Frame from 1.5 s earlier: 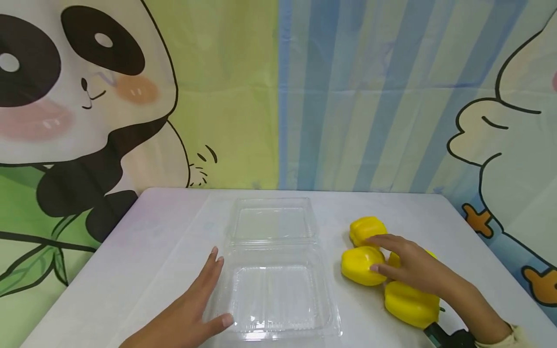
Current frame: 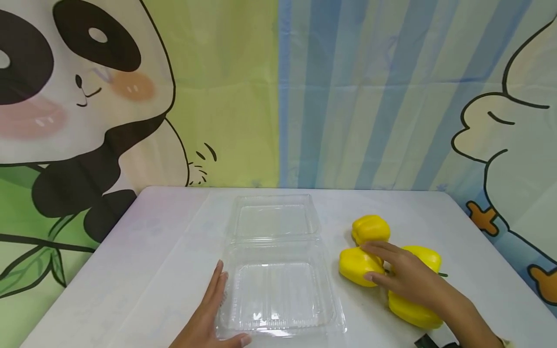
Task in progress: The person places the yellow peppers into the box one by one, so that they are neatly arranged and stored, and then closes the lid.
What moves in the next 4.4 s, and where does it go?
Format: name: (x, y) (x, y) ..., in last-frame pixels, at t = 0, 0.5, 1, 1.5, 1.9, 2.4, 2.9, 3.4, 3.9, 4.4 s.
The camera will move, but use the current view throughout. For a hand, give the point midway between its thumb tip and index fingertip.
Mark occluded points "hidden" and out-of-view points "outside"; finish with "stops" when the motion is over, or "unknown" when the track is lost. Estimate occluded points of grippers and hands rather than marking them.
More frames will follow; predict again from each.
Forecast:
yellow bell pepper: (361, 267) (361, 267) (360, 255) (335, 262) (311, 274) (286, 293) (271, 299) (255, 303) (251, 305) (251, 306)
right hand: (360, 262) (359, 264) (363, 255) (341, 263) (316, 273) (290, 291) (273, 298) (254, 300) (248, 302) (246, 305)

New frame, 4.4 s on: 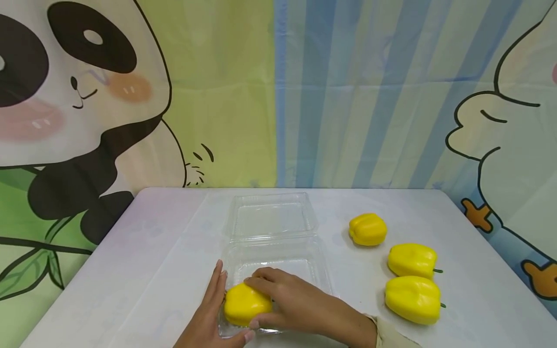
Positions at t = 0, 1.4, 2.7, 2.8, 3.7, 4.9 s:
right hand: (244, 304) (251, 291) (328, 279) (332, 279) (373, 289) (407, 295)

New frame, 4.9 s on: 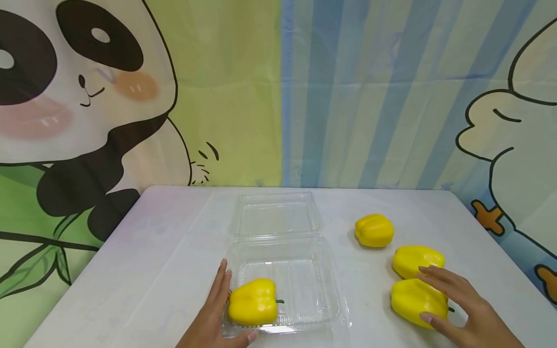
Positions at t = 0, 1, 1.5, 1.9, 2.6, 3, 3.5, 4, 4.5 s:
yellow bell pepper: (419, 303) (419, 306) (420, 308) (418, 310) (402, 305) (394, 303) (383, 301) (369, 301) (352, 295)
right hand: (414, 299) (413, 310) (416, 315) (415, 313) (399, 305) (393, 303) (384, 300) (372, 300) (356, 298)

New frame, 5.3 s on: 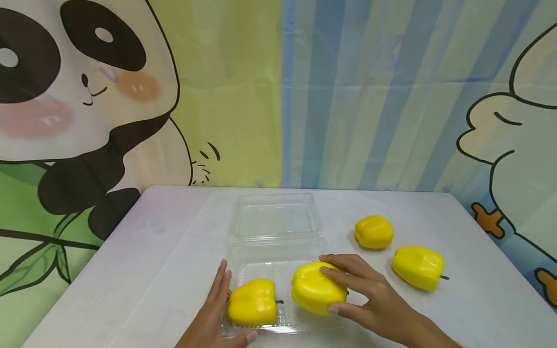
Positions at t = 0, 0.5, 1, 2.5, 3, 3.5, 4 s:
yellow bell pepper: (319, 288) (310, 292) (308, 297) (302, 301) stops
right hand: (324, 292) (314, 294) (308, 299) (299, 300) (301, 298) (305, 286) (322, 260)

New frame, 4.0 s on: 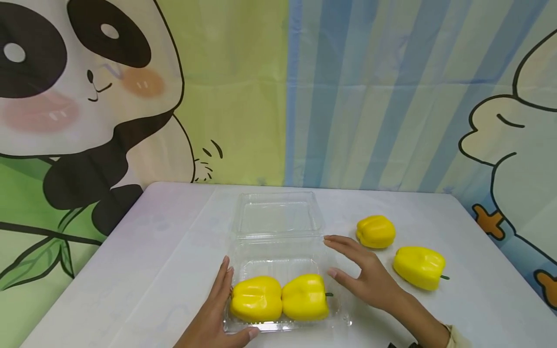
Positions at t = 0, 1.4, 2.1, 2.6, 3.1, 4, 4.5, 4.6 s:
small yellow bell pepper: (376, 232) (376, 232) (374, 234) (372, 235) (368, 236) (353, 229) (336, 229) (333, 230)
right hand: (325, 258) (368, 228) (371, 234) (367, 234) (363, 235) (352, 227) (335, 229) (332, 229)

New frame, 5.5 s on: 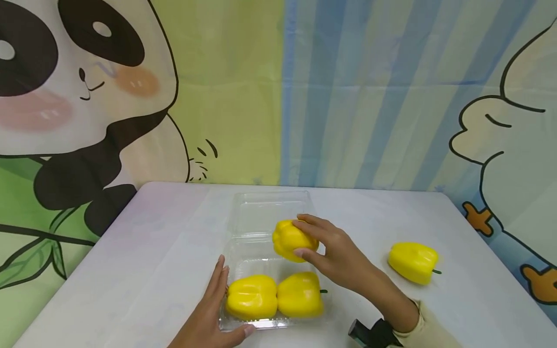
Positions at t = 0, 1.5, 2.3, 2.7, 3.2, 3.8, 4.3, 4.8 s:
small yellow bell pepper: (295, 241) (251, 252) (250, 257) (252, 262) stops
right hand: (293, 240) (241, 249) (247, 250) (250, 260) (250, 259) (249, 259) (255, 256) (268, 253)

